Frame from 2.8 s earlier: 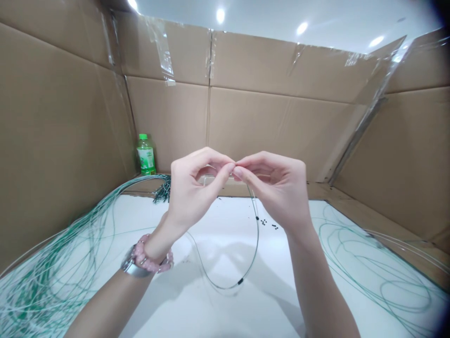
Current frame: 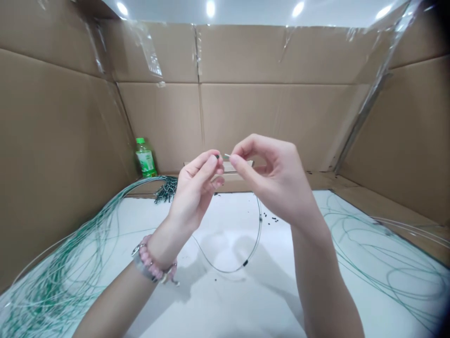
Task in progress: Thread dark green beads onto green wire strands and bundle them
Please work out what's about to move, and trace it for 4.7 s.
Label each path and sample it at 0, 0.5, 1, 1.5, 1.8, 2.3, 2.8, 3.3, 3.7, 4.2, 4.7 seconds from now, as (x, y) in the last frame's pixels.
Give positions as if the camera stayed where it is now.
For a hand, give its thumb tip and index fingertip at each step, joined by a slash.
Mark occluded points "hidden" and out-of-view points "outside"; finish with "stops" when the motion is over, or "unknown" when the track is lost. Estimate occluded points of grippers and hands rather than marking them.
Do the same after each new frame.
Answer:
green wire strand with beads: (252, 253) (242, 257) (239, 260) (241, 259) (238, 258) (234, 259) (233, 258) (237, 251) (253, 256) (276, 245) (267, 257)
dark green bead: (261, 219) (235, 267) hidden hidden hidden hidden hidden hidden hidden hidden hidden
dark green bead: (217, 157) (216, 160) (217, 163) (218, 163) (216, 163) (217, 166) (217, 166) (241, 206) (260, 209) (281, 204) (275, 207)
left hand: (217, 156)/(220, 158) (216, 158)/(220, 159) (219, 160)/(221, 159) (220, 163)/(220, 162) (219, 163)/(211, 159) (219, 168)/(207, 158) (215, 167)/(211, 164) (217, 169)/(213, 168) (233, 164)/(229, 159) unknown
right hand: (232, 158)/(232, 167) (225, 164)/(223, 169) (225, 169)/(224, 172) (226, 168)/(223, 171) (223, 166)/(220, 171) (224, 171)/(220, 174) (223, 169)/(213, 173) (233, 193)/(231, 189) (243, 167)/(241, 176) (263, 159)/(260, 169) (255, 158)/(253, 167)

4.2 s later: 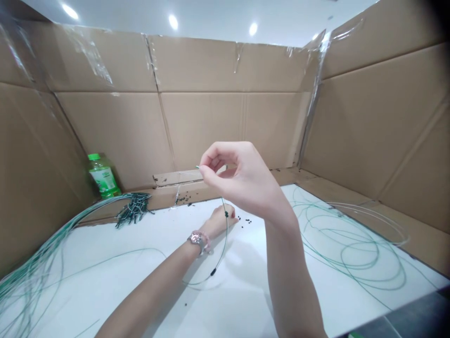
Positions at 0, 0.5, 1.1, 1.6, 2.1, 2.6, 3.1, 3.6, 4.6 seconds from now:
green wire strand with beads: (219, 261) (211, 277) (171, 295) (168, 298) (178, 290) (170, 297) (168, 297) (164, 298) (178, 289)
dark green bead: (226, 213) (220, 218) (186, 231) (185, 234) (192, 236) (187, 237) (186, 232) (183, 233) (195, 229)
dark green bead: hidden hidden (152, 177) (155, 181) (164, 182) (160, 184) (158, 180) (155, 177) (162, 179)
right hand: (205, 170)/(204, 180) (197, 169)/(196, 178) (163, 181)/(162, 187) (164, 186)/(162, 191) (171, 187)/(162, 196) (168, 188)/(160, 198) (165, 183)/(160, 192) (164, 181)/(159, 188) (168, 182)/(161, 193)

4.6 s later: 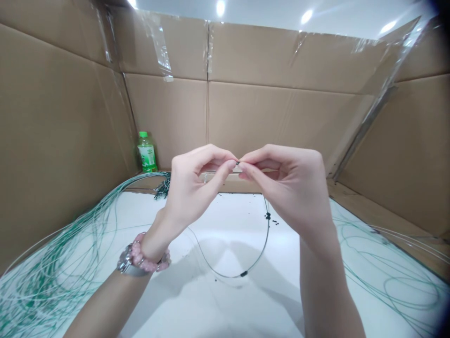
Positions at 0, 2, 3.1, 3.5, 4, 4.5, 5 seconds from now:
green wire strand with beads: (255, 263) (286, 253) (262, 253) (255, 254) (251, 258) (248, 260) (247, 261)
dark green bead: (238, 162) (288, 194) (280, 194) hidden hidden hidden hidden
dark green bead: hidden hidden (231, 167) (227, 158) stops
right hand: (243, 166)/(239, 175) (271, 162)/(275, 175) (264, 160)/(264, 168) (244, 166)/(245, 175) (240, 166)/(240, 175) stops

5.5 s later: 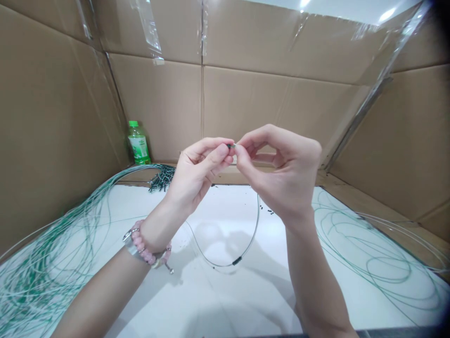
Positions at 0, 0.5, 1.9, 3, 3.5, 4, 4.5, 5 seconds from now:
left hand: (235, 146)/(232, 145) (234, 146)/(233, 143) (228, 145)/(231, 146) (227, 153)/(230, 155) (230, 153)/(230, 156) (227, 153)/(231, 157) (230, 152)/(230, 153) (234, 148)/(231, 152)

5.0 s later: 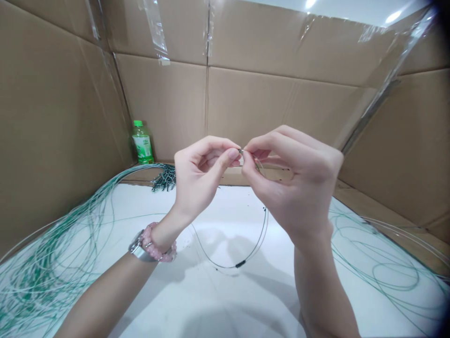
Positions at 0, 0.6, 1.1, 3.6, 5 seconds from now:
green wire strand with beads: (251, 253) (252, 250) (249, 255) (281, 239) (263, 247)
dark green bead: (240, 150) (241, 150) (240, 150) (290, 193) (273, 199)
left hand: (243, 149)/(240, 154) (243, 152)/(241, 155) (240, 150)/(241, 153) (255, 158)/(256, 159) (248, 144)/(252, 141)
right hand: (251, 151)/(246, 164) (251, 151)/(246, 166) (250, 153)/(247, 163) (279, 138)/(280, 148) (256, 148)/(251, 152)

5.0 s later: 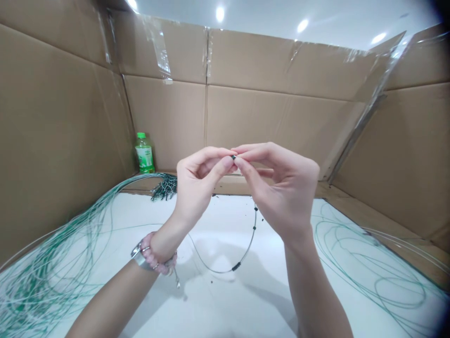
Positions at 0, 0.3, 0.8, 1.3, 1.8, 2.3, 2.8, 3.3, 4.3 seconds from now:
green wire strand with beads: (245, 254) (245, 255) (241, 260) (241, 262) (245, 262) (246, 261) (243, 258) (240, 262) (243, 256)
dark green bead: (256, 208) (257, 209) (255, 219) (256, 222) (259, 225) (259, 225) (255, 220) (251, 225) (253, 206)
dark green bead: (233, 158) (235, 159) (234, 158) (235, 161) (240, 166) (240, 165) (235, 164) (233, 167) hidden
left hand: (235, 158)/(238, 156) (235, 159)/(239, 161) (233, 158)/(237, 158) (236, 159)/(239, 163) (240, 167)/(243, 168) (239, 167)/(243, 167) (235, 167)/(237, 170) (232, 170)/(236, 174) (235, 164)/(236, 170)
right hand: (241, 162)/(236, 166) (242, 162)/(238, 169) (246, 163)/(241, 168) (244, 167)/(240, 174) (250, 170)/(244, 179) (250, 168)/(246, 179) (241, 169)/(235, 174) (238, 171)/(233, 175) (242, 173)/(238, 180)

